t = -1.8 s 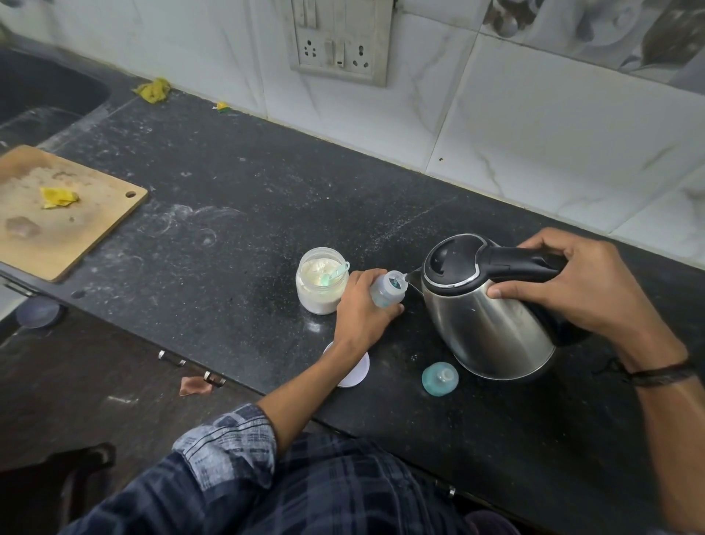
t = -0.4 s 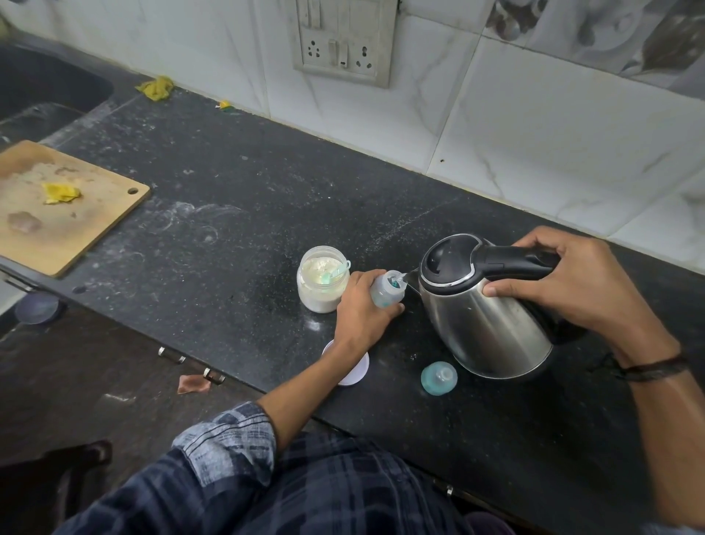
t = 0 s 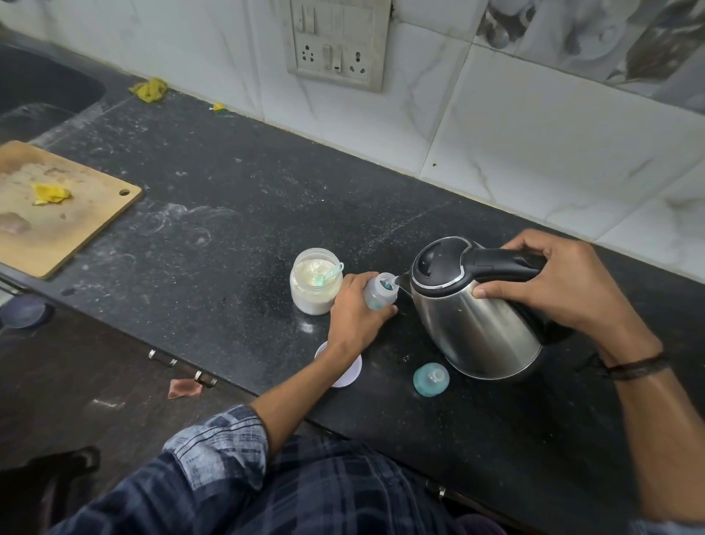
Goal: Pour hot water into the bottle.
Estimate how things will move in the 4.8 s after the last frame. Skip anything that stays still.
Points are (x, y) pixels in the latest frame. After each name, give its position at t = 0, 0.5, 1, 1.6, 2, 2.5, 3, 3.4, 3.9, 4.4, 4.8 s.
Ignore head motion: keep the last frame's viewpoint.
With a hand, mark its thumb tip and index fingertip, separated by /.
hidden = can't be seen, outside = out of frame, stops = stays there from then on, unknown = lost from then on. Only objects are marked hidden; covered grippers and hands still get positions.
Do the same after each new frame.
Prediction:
stainless steel electric kettle: (477, 309) (476, 308) (477, 310) (476, 310) (476, 310) (477, 311) (481, 310) (482, 310) (485, 310) (502, 315) (537, 338)
clear baby bottle: (379, 293) (378, 294) (378, 295) (376, 295) (377, 295) (377, 295) (381, 294) (384, 294) (387, 294) (396, 295) (397, 306)
left hand: (395, 309)/(381, 277) (392, 309)/(379, 279) (393, 311)/(378, 281) (393, 310)/(376, 282) (394, 311)/(378, 283) (395, 309)/(378, 282) (400, 308)/(383, 280) (403, 310)/(385, 279) (406, 309)/(388, 279) (414, 311)/(395, 280) (413, 322)/(396, 290)
right hand: (474, 291)/(496, 261) (472, 292)/(495, 263) (472, 295)/(495, 264) (472, 294)/(493, 264) (471, 294)/(492, 263) (472, 294)/(493, 263) (482, 292)/(500, 262) (481, 293)/(501, 262) (488, 293)/(506, 261) (524, 305)/(545, 276) (594, 337)/(621, 329)

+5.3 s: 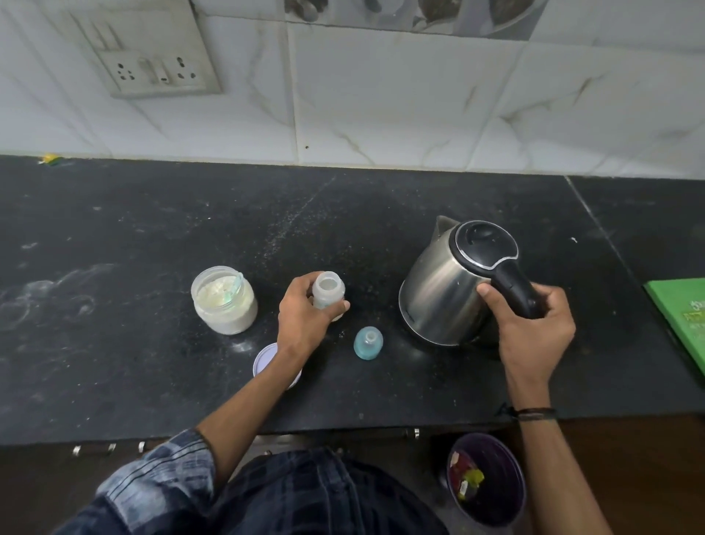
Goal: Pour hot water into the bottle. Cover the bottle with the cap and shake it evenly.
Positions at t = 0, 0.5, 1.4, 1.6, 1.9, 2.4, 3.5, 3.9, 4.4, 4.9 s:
clear baby bottle: (328, 292) (330, 297) (330, 298) (327, 298) (325, 302) stops
teal bottle cap with clear dome: (368, 343) (368, 343) (369, 301) (347, 278) (332, 279) stops
right hand: (488, 281)/(519, 285) (479, 296)/(532, 297) (358, 315)/(373, 281) (337, 295)/(351, 254) (329, 297)/(331, 258) (312, 302)/(334, 267) (317, 301)/(335, 261) (321, 299)/(328, 255) (322, 285)/(333, 261) (316, 293)/(327, 258)

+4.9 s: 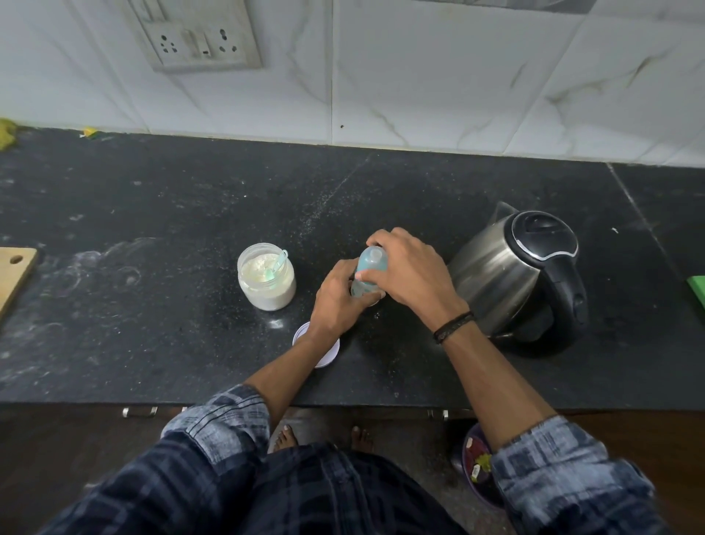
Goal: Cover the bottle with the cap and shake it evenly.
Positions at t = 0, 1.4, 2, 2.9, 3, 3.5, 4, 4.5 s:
clear baby bottle: (363, 287) (361, 286) (357, 286) (359, 288) (363, 290) (368, 289) (395, 274) (396, 266)
teal bottle cap with clear dome: (371, 264) (370, 266) (366, 267) (368, 265) (369, 267) (370, 264) (430, 234) (435, 219)
left hand: (383, 294)/(367, 269) (385, 291)/(372, 264) (377, 291)/(374, 268) (370, 288)/(373, 266) (373, 292)/(370, 266) (322, 323)/(323, 304) (320, 318)/(317, 307) (319, 317)/(317, 310)
right hand: (359, 273)/(370, 239) (372, 286)/(368, 248) (368, 284)/(363, 237) (353, 284)/(371, 237) (350, 290)/(368, 235) (358, 299)/(372, 239) (391, 273)/(447, 202) (398, 254)/(456, 188)

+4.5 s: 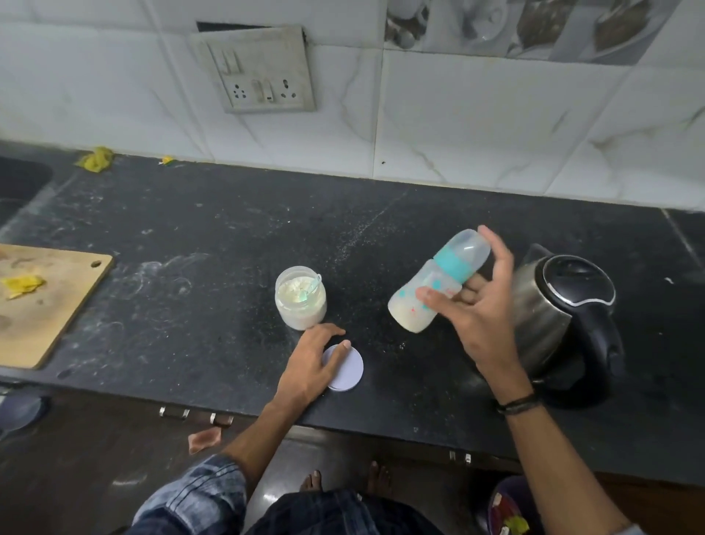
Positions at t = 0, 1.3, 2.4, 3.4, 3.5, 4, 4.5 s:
clear baby bottle: (422, 298) (441, 295) (434, 296) (434, 300) (447, 287) (443, 291) (447, 284)
teal bottle cap with clear dome: (463, 256) (498, 259) (484, 257) (482, 261) (510, 262) (502, 264) (508, 263)
right hand: (424, 287)/(485, 228) (445, 283)/(514, 239) (442, 284)/(504, 240) (445, 280)/(502, 239) (457, 271)/(517, 242) (454, 278)/(510, 248) (460, 273)/(509, 250)

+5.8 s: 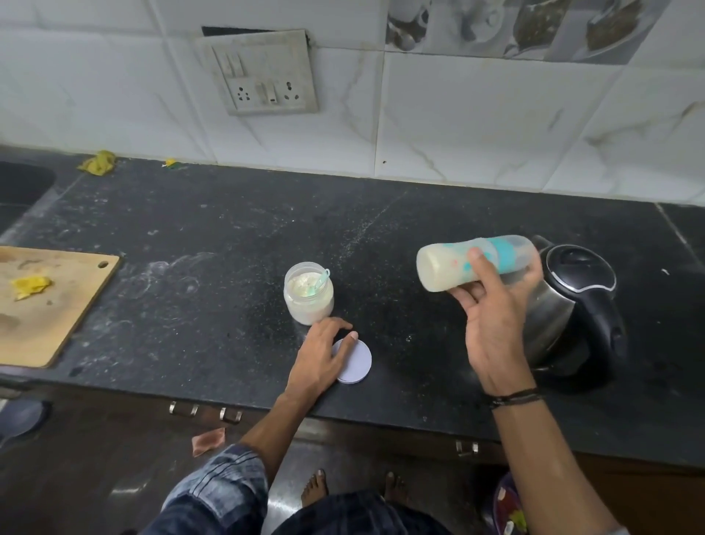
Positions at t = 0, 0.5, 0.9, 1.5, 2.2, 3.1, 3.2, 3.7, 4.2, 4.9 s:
clear baby bottle: (453, 266) (449, 262) (433, 268) (457, 259) (441, 270) (453, 258) (432, 278) (439, 271) (431, 284) (403, 303)
teal bottle cap with clear dome: (511, 253) (507, 245) (484, 232) (517, 245) (492, 238) (513, 245) (480, 244) (493, 238) (476, 253) (414, 271)
right hand: (460, 255)/(502, 237) (456, 253)/(503, 229) (447, 249)/(494, 218) (466, 247)/(512, 231) (454, 251)/(505, 222) (464, 245)/(507, 232) (445, 256)/(492, 228) (457, 248)/(500, 224) (435, 268)/(486, 237) (393, 298)/(423, 251)

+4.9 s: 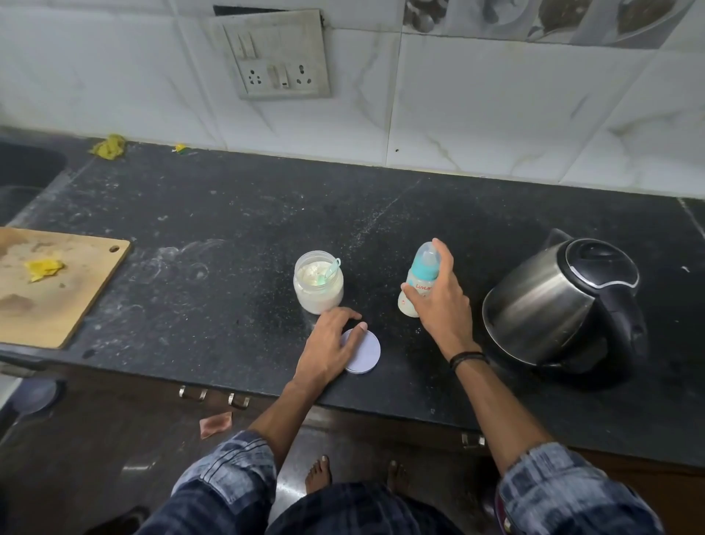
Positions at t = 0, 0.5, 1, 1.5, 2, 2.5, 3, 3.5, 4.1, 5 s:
clear baby bottle: (414, 295) (424, 278) (441, 246) (452, 250) (454, 252) (459, 247) (470, 242) (485, 230) (461, 253) (491, 234)
teal bottle cap with clear dome: (426, 263) (453, 247) (492, 209) (504, 206) (508, 219) (520, 222) (535, 213) (558, 219) (514, 218) (565, 224)
right hand: (404, 289)/(437, 242) (416, 278)/(468, 225) (451, 228)/(506, 195) (459, 229)/(529, 188) (467, 230)/(527, 204) (477, 224)/(533, 211) (487, 221)/(550, 199) (496, 212)/(557, 202) (475, 229)/(535, 203) (503, 218)/(561, 213)

